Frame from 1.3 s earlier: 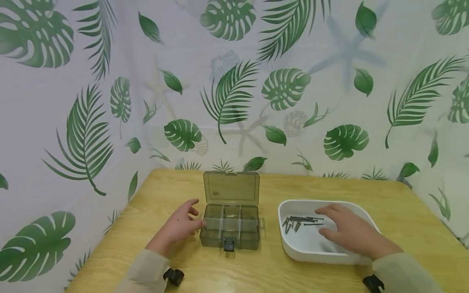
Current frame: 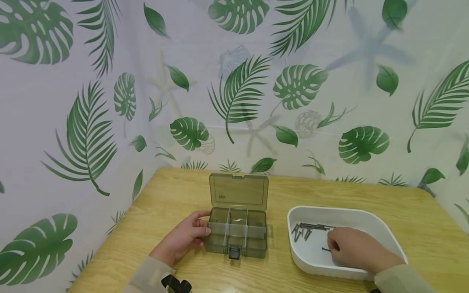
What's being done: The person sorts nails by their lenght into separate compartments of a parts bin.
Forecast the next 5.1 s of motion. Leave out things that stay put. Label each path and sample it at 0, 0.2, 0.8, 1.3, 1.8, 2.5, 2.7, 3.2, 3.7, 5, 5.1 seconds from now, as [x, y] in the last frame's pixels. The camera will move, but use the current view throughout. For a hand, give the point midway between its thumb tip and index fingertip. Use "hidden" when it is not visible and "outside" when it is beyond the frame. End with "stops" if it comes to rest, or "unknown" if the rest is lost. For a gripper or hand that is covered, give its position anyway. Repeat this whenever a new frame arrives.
long metal nail: [328, 250] [328, 244] [313, 227] [281, 222] [260, 227] [257, 236] [256, 239] [253, 245] stops
long metal nail: [327, 227] [327, 227] [327, 227] [327, 227] [327, 227] [327, 227] [327, 227] hidden hidden [332, 231] [338, 234]
right hand: [332, 242] [331, 238] [310, 219] [283, 215] [264, 219] [258, 218] [258, 218] [276, 216] [311, 219] [336, 231] [338, 232]

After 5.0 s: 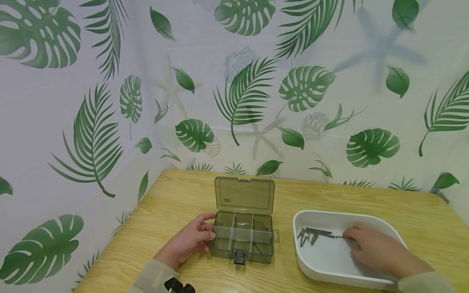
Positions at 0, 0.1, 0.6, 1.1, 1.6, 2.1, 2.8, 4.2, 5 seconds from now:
long metal nail: [339, 237] [346, 240] [351, 251] [340, 237] [313, 226] [287, 219] hidden [255, 232] [255, 232]
right hand: [344, 237] [346, 238] [351, 243] [338, 233] [313, 220] [288, 212] [270, 208] [320, 225] [331, 237]

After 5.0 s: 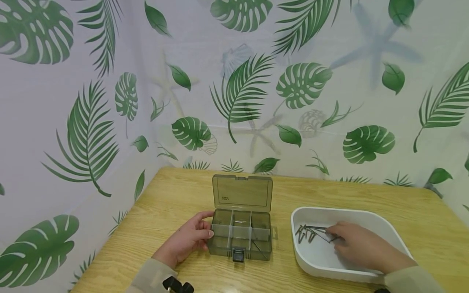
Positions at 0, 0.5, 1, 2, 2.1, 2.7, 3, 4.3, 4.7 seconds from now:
long metal nail: [334, 239] [343, 246] [349, 242] [307, 226] [303, 224] [272, 216] [263, 214] [258, 230] [258, 230]
right hand: [329, 232] [339, 235] [343, 237] [306, 220] [303, 218] [276, 211] [268, 210] [319, 224] [319, 231]

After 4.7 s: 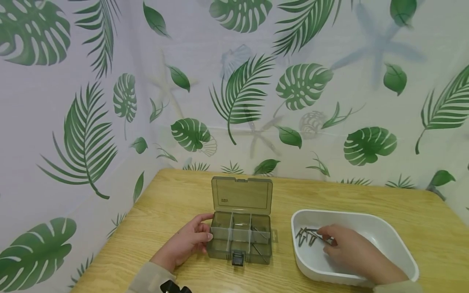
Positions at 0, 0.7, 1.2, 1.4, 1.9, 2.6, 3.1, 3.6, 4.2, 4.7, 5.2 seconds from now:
long metal nail: [319, 237] [326, 245] [326, 248] [327, 245] [315, 233] [278, 234] [260, 233] [258, 249] stops
right hand: [320, 234] [327, 240] [329, 242] [329, 240] [316, 230] [283, 226] [266, 226] [274, 225] [302, 221] [326, 229] [330, 234]

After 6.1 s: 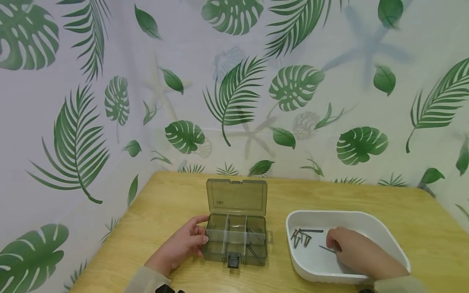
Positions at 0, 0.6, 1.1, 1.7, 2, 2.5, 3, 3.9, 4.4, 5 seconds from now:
long metal nail: [328, 249] [324, 244] [300, 237] [271, 235] [257, 235] [252, 248] stops
long metal nail: [312, 230] [312, 230] [312, 230] [312, 230] [312, 230] [312, 230] [312, 230] [312, 230] [313, 232] [331, 245]
right hand: [332, 241] [328, 240] [303, 231] [275, 227] [264, 228] [265, 227] [285, 221] [316, 230] [321, 234] [337, 240]

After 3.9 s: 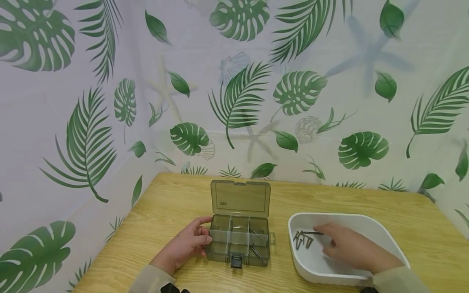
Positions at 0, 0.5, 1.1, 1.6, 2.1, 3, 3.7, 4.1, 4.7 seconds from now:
long metal nail: [314, 233] [315, 234] [332, 248] [332, 250] [318, 235] [274, 236] [256, 252] stops
right hand: [318, 233] [323, 236] [339, 243] [338, 244] [322, 230] [277, 227] [271, 226] [286, 223] [312, 233]

